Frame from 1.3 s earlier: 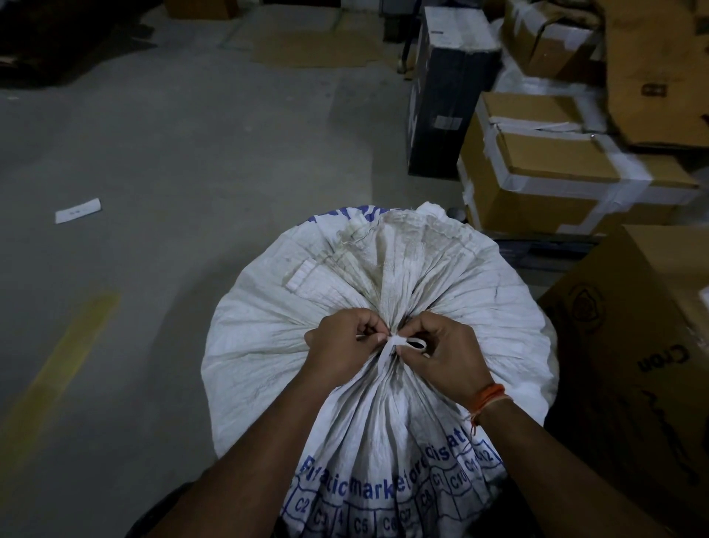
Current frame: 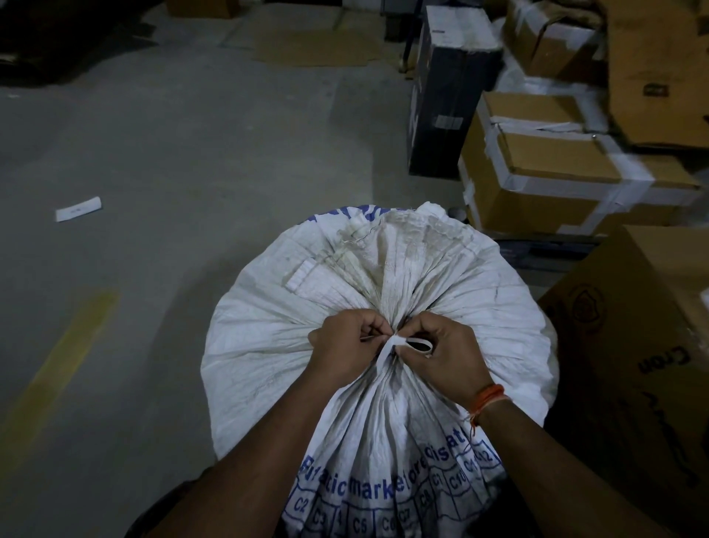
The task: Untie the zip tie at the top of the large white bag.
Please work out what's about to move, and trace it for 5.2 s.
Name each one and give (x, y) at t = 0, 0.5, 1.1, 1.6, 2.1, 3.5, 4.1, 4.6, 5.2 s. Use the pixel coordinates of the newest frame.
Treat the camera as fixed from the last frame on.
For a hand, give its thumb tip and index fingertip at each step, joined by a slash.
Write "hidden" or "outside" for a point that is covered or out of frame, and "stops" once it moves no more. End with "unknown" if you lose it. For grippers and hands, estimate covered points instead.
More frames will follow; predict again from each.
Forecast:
left hand: (385, 337)/(391, 337) (383, 336)/(383, 335) (379, 339)/(382, 335) (381, 338)/(387, 339) (382, 338)/(383, 336) (401, 350)/(388, 331) (392, 343)/(393, 334) stops

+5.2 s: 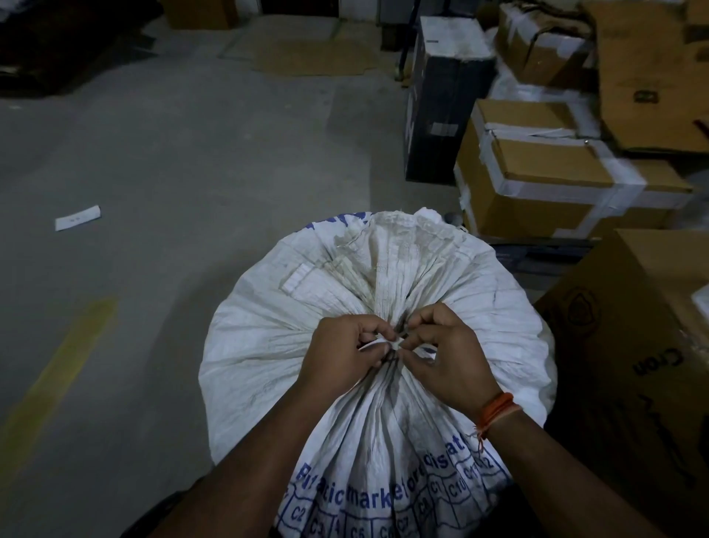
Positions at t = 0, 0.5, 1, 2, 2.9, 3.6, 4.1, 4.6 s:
left hand: (385, 344)/(391, 338) (385, 349)/(389, 346) (389, 352)/(390, 344) (385, 349)/(383, 350) (387, 362)/(392, 358) (384, 363)/(389, 360) (384, 363)/(389, 363) (383, 363)/(390, 367)
right hand: (402, 351)/(405, 351) (416, 358)/(437, 364) (414, 354)/(417, 357) (406, 352)/(408, 355) (408, 366)/(412, 366) stops

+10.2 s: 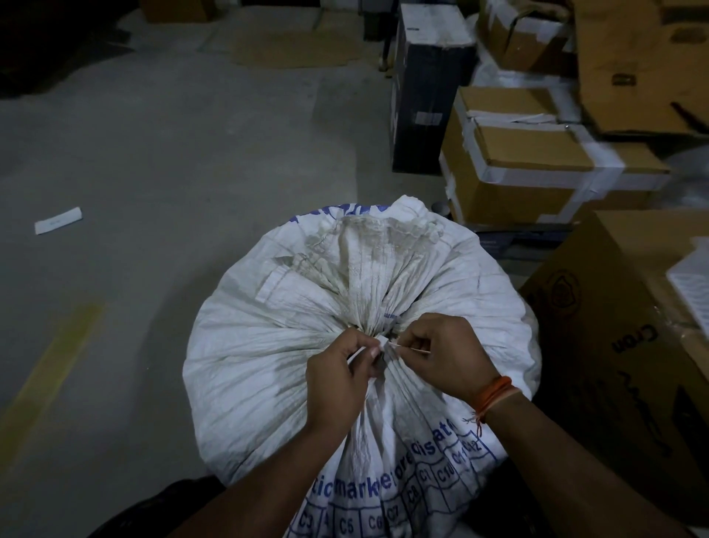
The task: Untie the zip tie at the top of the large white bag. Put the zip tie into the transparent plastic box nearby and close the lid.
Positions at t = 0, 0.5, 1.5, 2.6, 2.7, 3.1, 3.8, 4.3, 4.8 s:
white plastic zip tie: (382, 343) (383, 341) (467, 373) outside outside outside outside outside outside
left hand: (370, 346)/(376, 348) (370, 347)/(378, 344) (343, 375)/(346, 361) (605, 390)/(623, 376) (651, 375)/(660, 372) outside outside outside outside
right hand: (398, 348)/(402, 351) (391, 342)/(391, 327) (467, 373)/(471, 387) outside outside outside outside outside outside

